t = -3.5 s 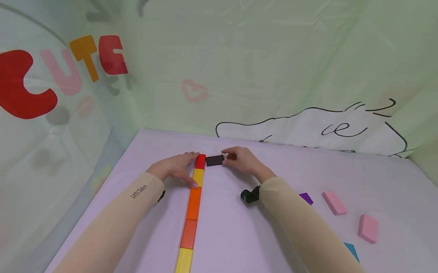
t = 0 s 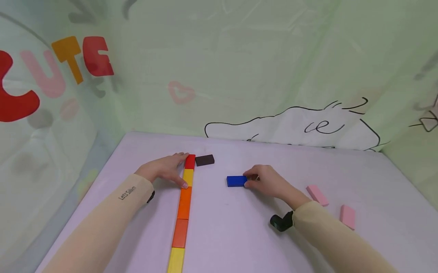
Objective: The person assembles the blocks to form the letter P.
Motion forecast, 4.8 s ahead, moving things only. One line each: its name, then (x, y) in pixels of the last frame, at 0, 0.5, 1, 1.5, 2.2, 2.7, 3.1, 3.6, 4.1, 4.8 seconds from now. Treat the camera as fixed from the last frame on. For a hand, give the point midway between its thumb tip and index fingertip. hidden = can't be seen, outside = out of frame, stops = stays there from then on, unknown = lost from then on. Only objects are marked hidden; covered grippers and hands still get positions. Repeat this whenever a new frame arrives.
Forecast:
dark blue block: (237, 181) (229, 165) (225, 161) stops
right hand: (254, 180) (246, 166) (243, 162) (241, 161) (241, 160) (240, 161) (240, 160) (240, 160) (240, 160) (246, 162)

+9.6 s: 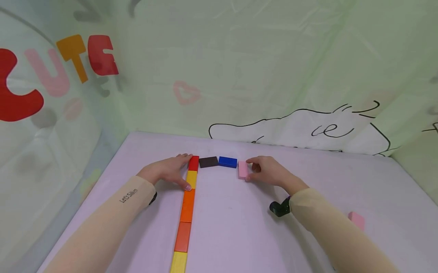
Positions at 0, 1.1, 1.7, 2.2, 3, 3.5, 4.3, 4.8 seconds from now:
small purple block: (295, 199) (295, 199) (295, 199) (295, 199) (296, 200) (273, 197) (226, 189) (210, 188)
right hand: (256, 171) (255, 170) (255, 170) (271, 175) (307, 198) (286, 197) (239, 188) (222, 188)

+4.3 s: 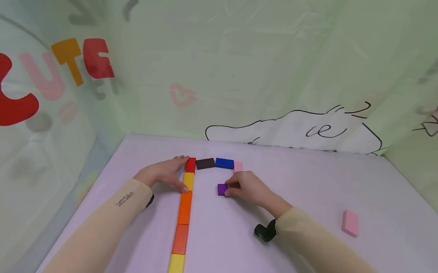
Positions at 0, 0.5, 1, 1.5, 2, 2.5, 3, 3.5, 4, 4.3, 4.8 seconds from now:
small purple block: (223, 190) (207, 189) (199, 190) stops
right hand: (235, 189) (219, 189) (211, 190) (210, 191) (209, 191) (210, 191) (212, 189) (262, 191) (334, 218) (348, 245) (346, 249)

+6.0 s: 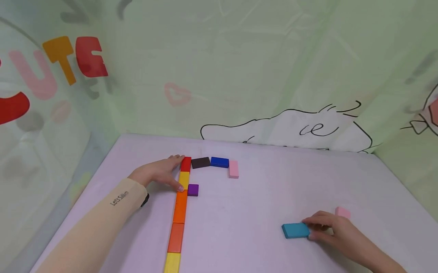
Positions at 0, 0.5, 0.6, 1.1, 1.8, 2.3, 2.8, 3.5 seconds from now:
teal block: (296, 231) (258, 207) (252, 204) (233, 195) (215, 192) (209, 192) stops
right hand: (314, 229) (276, 209) (270, 205) (251, 196) (234, 192) (228, 192) stops

